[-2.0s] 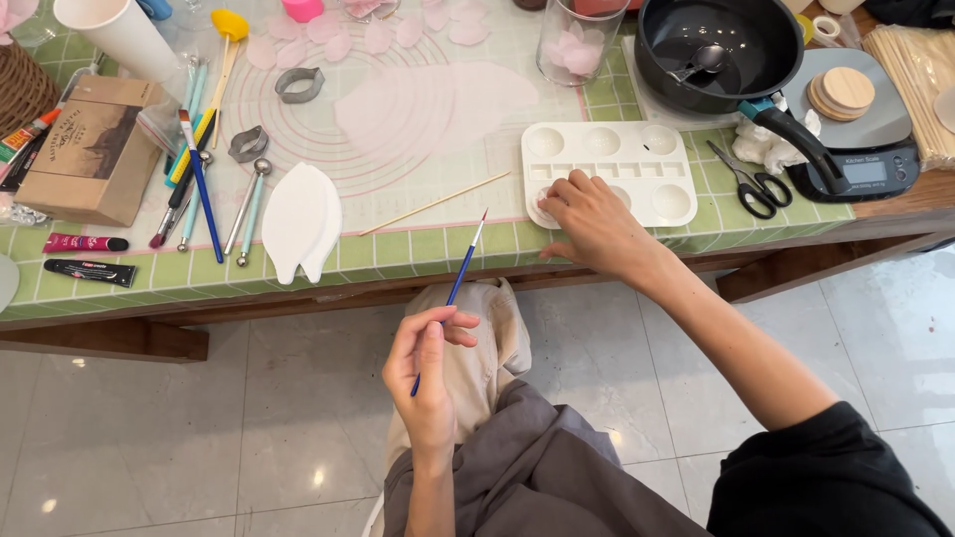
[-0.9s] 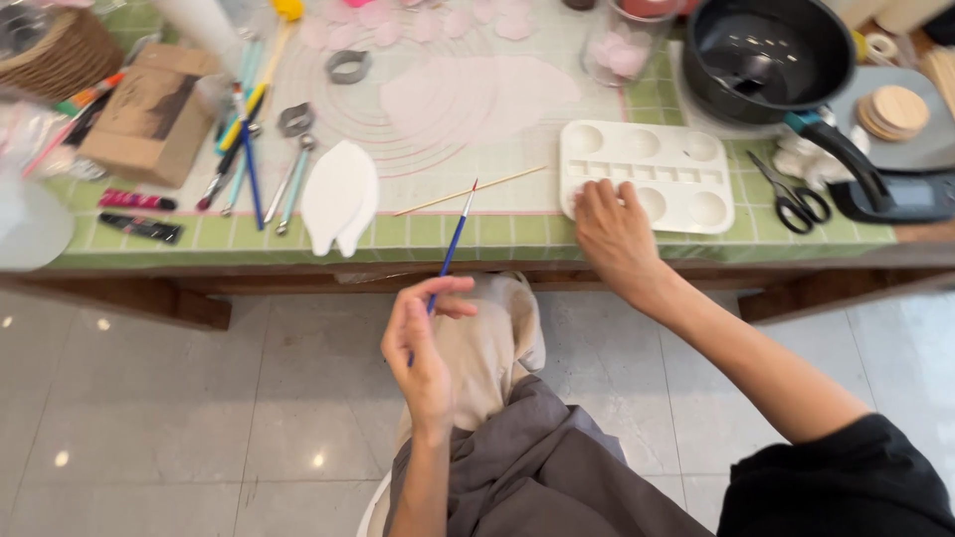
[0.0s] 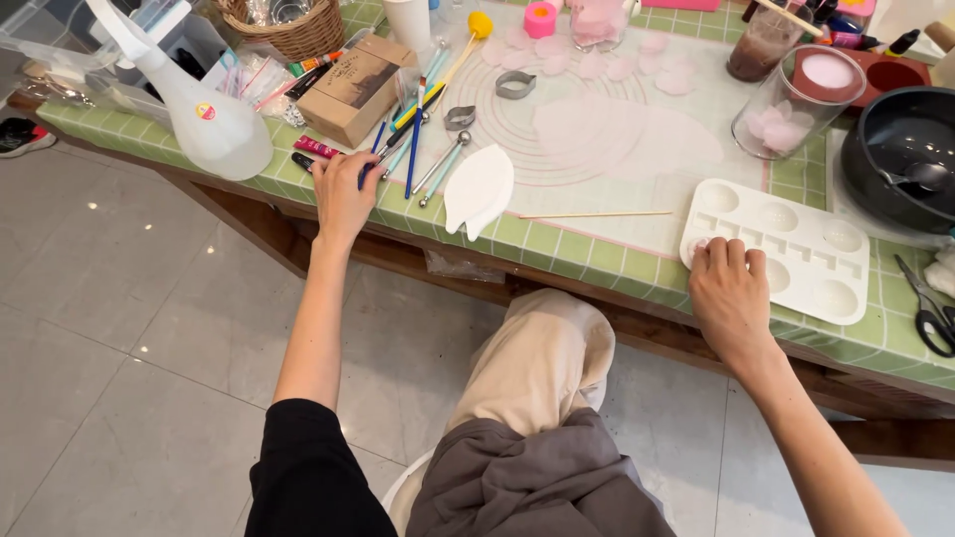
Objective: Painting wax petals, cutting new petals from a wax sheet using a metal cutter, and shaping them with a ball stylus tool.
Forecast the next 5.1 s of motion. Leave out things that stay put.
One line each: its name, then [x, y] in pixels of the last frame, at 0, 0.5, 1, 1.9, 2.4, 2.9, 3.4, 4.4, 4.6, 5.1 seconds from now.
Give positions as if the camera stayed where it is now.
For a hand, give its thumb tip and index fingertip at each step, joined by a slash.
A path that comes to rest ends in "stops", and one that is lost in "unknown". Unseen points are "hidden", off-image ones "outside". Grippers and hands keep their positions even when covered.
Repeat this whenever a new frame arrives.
pink-stained tissue wad: [701, 246] [703, 243] [701, 243] [698, 240] [694, 246] [725, 241] [698, 248] [714, 255] [701, 255] [749, 242]
left hand: [377, 166]/[373, 159] [480, 173]/[477, 167] [677, 269]/[678, 265] [660, 246]/[663, 246] [682, 261]/[683, 253] [684, 263]/[685, 259] [689, 265]/[686, 258] [693, 270]/[688, 263] [695, 272]/[689, 265] [680, 271]/[683, 264]
right hand: [708, 270]/[706, 253] [714, 267]/[713, 250] [714, 270]/[713, 252] [713, 242]/[701, 231] [708, 246]/[721, 249] [734, 239]/[730, 236] [706, 256]/[717, 254] [715, 254]/[727, 258] [711, 266]/[727, 260] [759, 247]/[738, 249]

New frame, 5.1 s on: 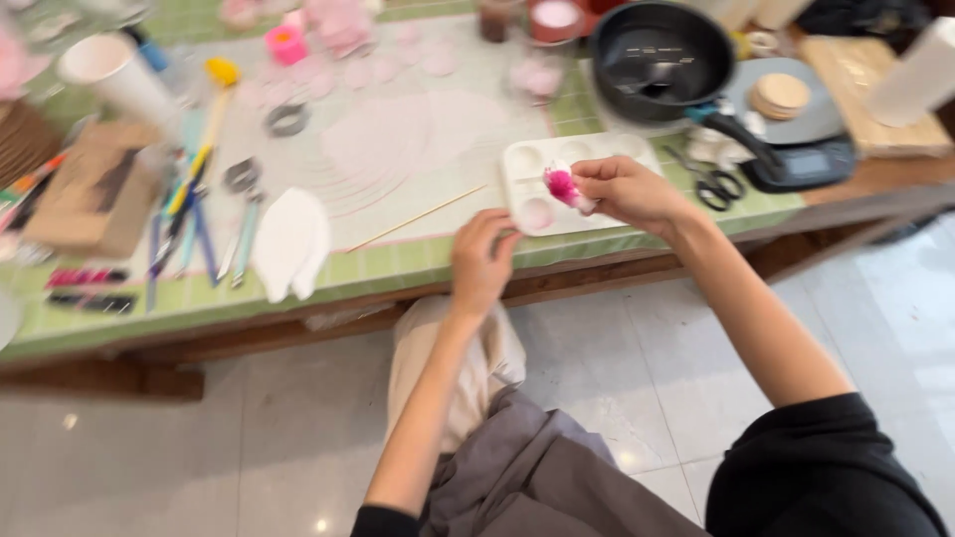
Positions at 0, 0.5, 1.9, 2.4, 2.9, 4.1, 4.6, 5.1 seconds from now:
pink-stained tissue wad: [563, 185] [760, 233] hidden hidden hidden hidden hidden [716, 113]
white plastic paint palette: [582, 182] [582, 182] [585, 182] [522, 177] [2, 223] [24, 202] stops
metal petal cutter: [286, 118] [286, 118] [286, 118] [286, 118] [286, 118] [286, 118] [286, 118] [276, 135]
left hand: [522, 233]/[521, 226] [489, 228]/[487, 224] [511, 203]/[515, 215] [448, 203]/[458, 203] outside/[4, 293] [30, 343]/[22, 337] [263, 146]/[235, 116] [287, 154]/[255, 114]
right hand: [571, 186]/[558, 194] [758, 243]/[745, 218] [720, 139]/[724, 137] unknown

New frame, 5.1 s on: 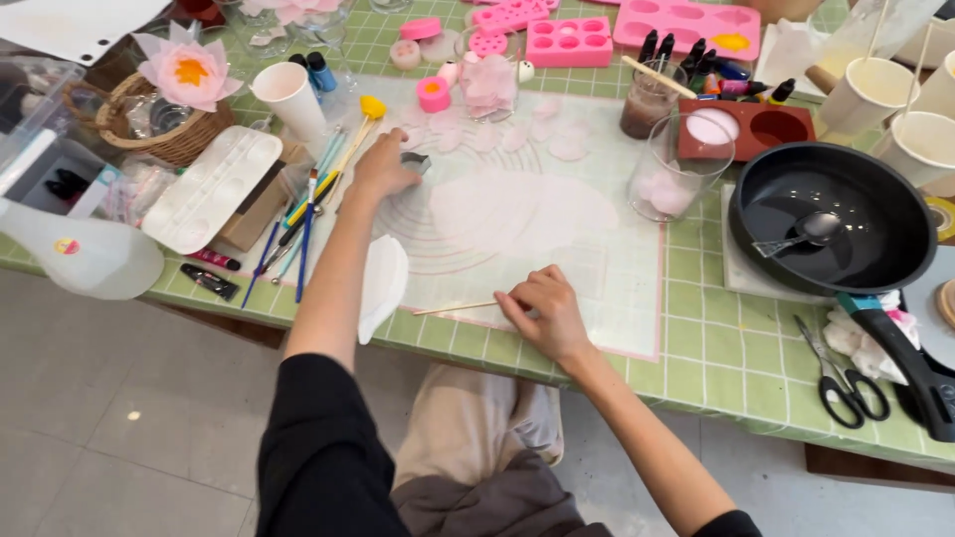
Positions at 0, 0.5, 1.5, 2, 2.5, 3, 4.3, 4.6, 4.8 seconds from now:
metal petal cutter: [413, 164] [423, 158] [469, 165] stops
left hand: [417, 183]/[402, 141] [421, 177]/[425, 144] [481, 176]/[467, 161] [484, 178]/[473, 163] [483, 180]/[464, 165] stops
right hand: [498, 297]/[514, 310] [532, 264]/[534, 284] [537, 249]/[533, 274] [534, 252]/[531, 275] [517, 269]/[520, 283] [463, 327]/[464, 288] stops

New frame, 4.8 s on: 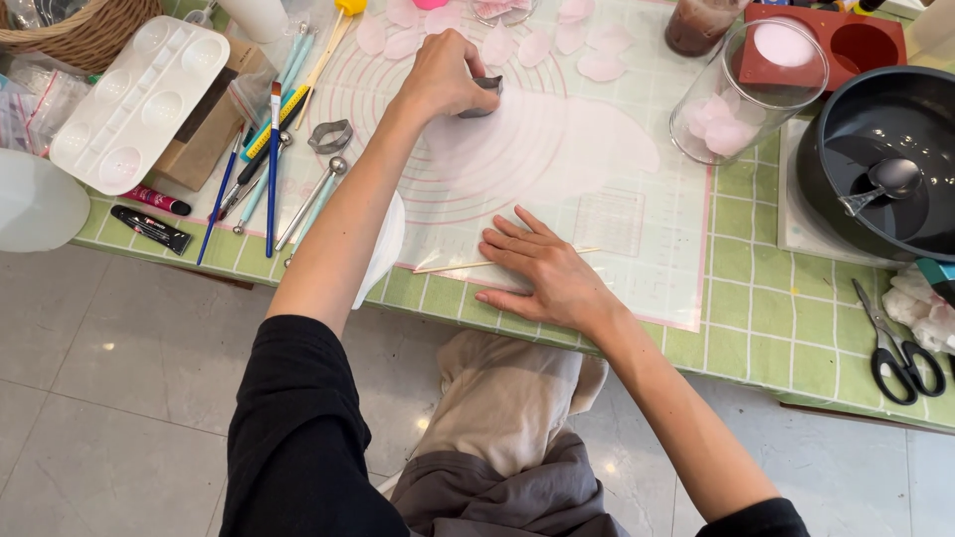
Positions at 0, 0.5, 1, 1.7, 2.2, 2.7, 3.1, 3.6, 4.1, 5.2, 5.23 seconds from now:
metal petal cutter: [482, 94] [482, 94] [498, 99] [521, 105] [523, 109] [523, 108] [520, 107] [543, 54] [562, 117] [572, 70] [577, 63]
left hand: [489, 105]/[472, 85] [489, 103]/[471, 83] [482, 21]/[460, 15] [533, 120]/[511, 93] [533, 124]/[514, 100] [535, 124]/[513, 93] [531, 122]/[515, 98] [556, 63]/[536, 40] [574, 130]/[553, 105] [586, 84]/[561, 58] [591, 82]/[566, 56]

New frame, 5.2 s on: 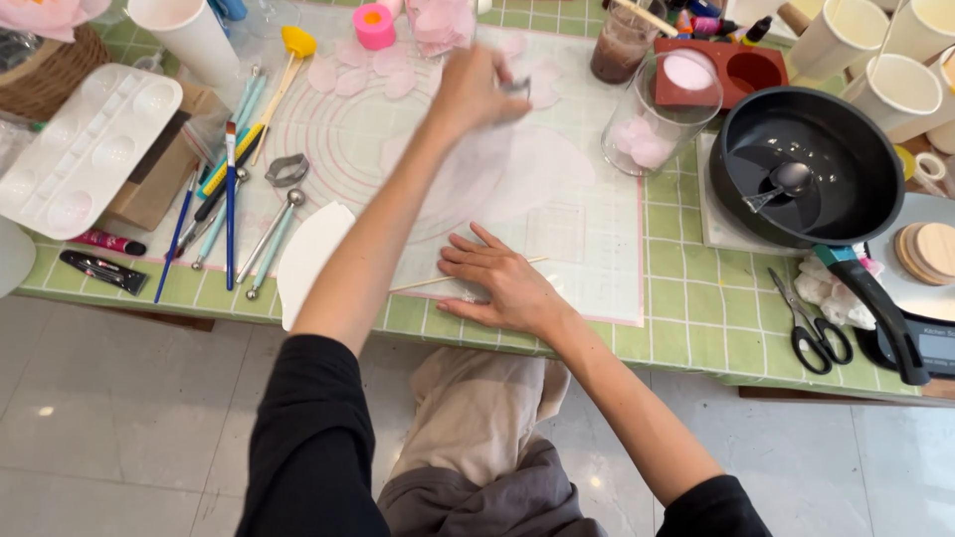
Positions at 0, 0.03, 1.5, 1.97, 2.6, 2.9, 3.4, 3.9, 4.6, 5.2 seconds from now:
metal petal cutter: [512, 95] [515, 90] [551, 139] [550, 46] [421, 156] [424, 156] [427, 156] [414, 119] [465, 164] [465, 163]
left hand: [525, 107]/[502, 86] [529, 106]/[505, 84] [557, 152]/[542, 133] [561, 71]/[535, 44] [428, 174]/[420, 142] [430, 175]/[423, 146] [430, 173]/[422, 146] [422, 140]/[413, 116] [470, 180]/[458, 158] [472, 177]/[457, 154]

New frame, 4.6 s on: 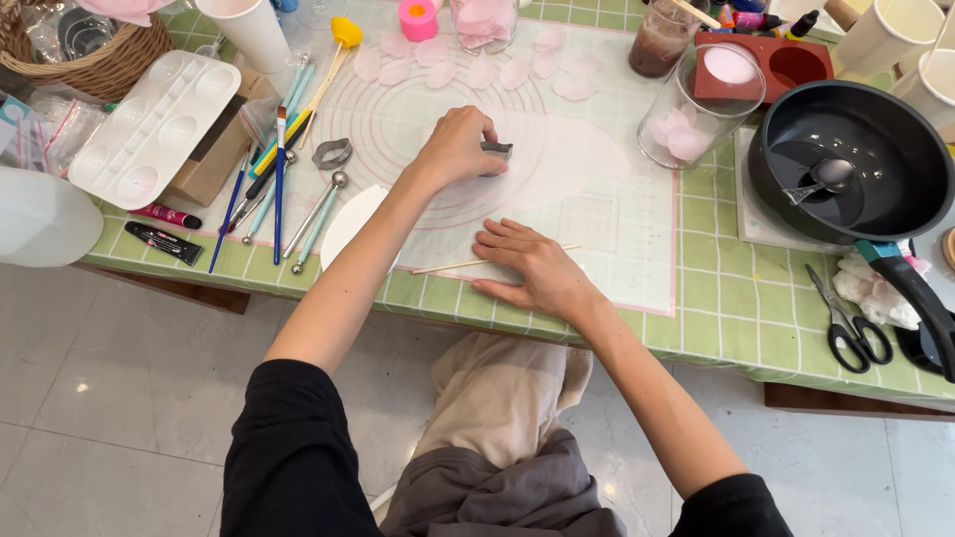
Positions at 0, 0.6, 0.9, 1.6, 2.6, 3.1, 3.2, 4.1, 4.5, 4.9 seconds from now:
metal petal cutter: [494, 154] [493, 153] [493, 154] [544, 158] [536, 161] [579, 154] [583, 165] [584, 167] [585, 169] [547, 78]
left hand: [498, 169]/[487, 148] [500, 167]/[486, 144] [499, 171]/[488, 148] [547, 171]/[535, 149] [543, 177]/[531, 151] [585, 167]/[574, 142] [589, 178]/[578, 154] [588, 185]/[577, 157] [588, 184]/[579, 160] [549, 100]/[542, 63]

